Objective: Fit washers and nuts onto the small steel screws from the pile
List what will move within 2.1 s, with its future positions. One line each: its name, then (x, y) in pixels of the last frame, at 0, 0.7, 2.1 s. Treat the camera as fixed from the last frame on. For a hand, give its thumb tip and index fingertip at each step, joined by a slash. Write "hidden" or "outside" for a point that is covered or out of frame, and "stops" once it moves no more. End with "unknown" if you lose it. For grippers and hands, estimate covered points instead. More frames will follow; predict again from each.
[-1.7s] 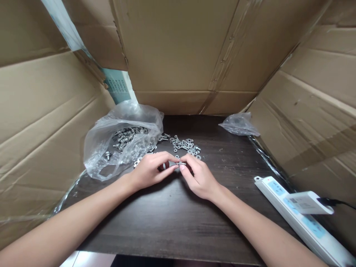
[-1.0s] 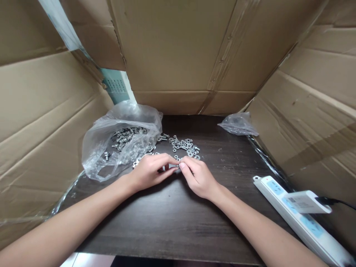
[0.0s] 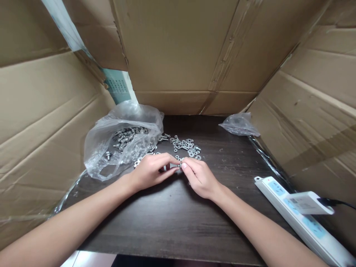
right hand: (183, 164)/(185, 173) (182, 165)/(179, 167) (182, 164)/(183, 173)

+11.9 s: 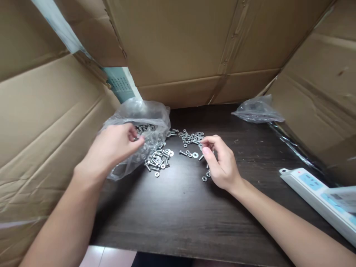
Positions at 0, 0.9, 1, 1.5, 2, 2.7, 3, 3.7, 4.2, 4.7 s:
small steel screw: (183, 153) (184, 158) (184, 158) (182, 158) (185, 163) (187, 166) (186, 166) (186, 159) (187, 162) (180, 154)
large flat steel washer: (195, 155) (195, 155) (195, 155) (195, 155) (195, 155) (194, 158) (193, 161) (189, 159) (184, 156) (179, 153)
left hand: (145, 139)/(137, 141) (180, 158)/(182, 156) (180, 158)/(181, 157) (179, 160)/(179, 158) (182, 162)/(183, 161) (184, 165)/(184, 165) (184, 164)/(184, 163) (184, 160)/(185, 158) (185, 162)/(186, 161) (181, 154)/(187, 146)
right hand: (204, 148)/(200, 145) (191, 159)/(185, 157) (191, 159)/(186, 157) (209, 145)/(201, 147) (203, 152)/(196, 152) (197, 158)/(195, 156) (195, 161)/(196, 160) (194, 162)/(190, 162) (191, 163)/(188, 164) (190, 159)/(188, 158)

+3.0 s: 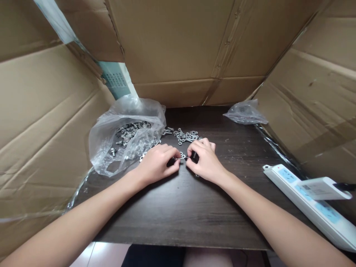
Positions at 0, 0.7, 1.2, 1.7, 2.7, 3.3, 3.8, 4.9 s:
small steel screw: (180, 162) (181, 155) (181, 158) (175, 150) (182, 156) stops
large flat steel washer: (187, 158) (183, 155) (179, 152) (174, 149) hidden hidden hidden hidden
left hand: (178, 160)/(178, 159) (179, 156)/(179, 155) (180, 158)/(180, 158) (176, 151)/(182, 143) (179, 158)/(182, 155) (180, 158)/(183, 154) (179, 157)/(182, 153) (180, 156)/(178, 128)
right hand: (189, 158)/(190, 157) (188, 158)/(185, 158) (185, 159)/(183, 160) (184, 156)/(183, 155) (188, 156)/(189, 157) (187, 158)/(188, 159) (186, 157)/(186, 158) (185, 155)/(180, 153)

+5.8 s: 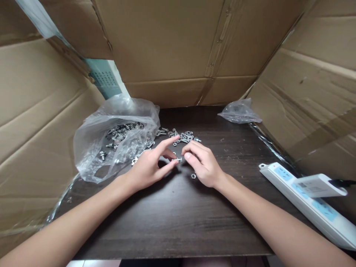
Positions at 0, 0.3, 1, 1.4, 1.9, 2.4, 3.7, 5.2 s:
left hand: (177, 162)/(180, 137) (176, 162)/(179, 137) (176, 159)/(176, 156) stops

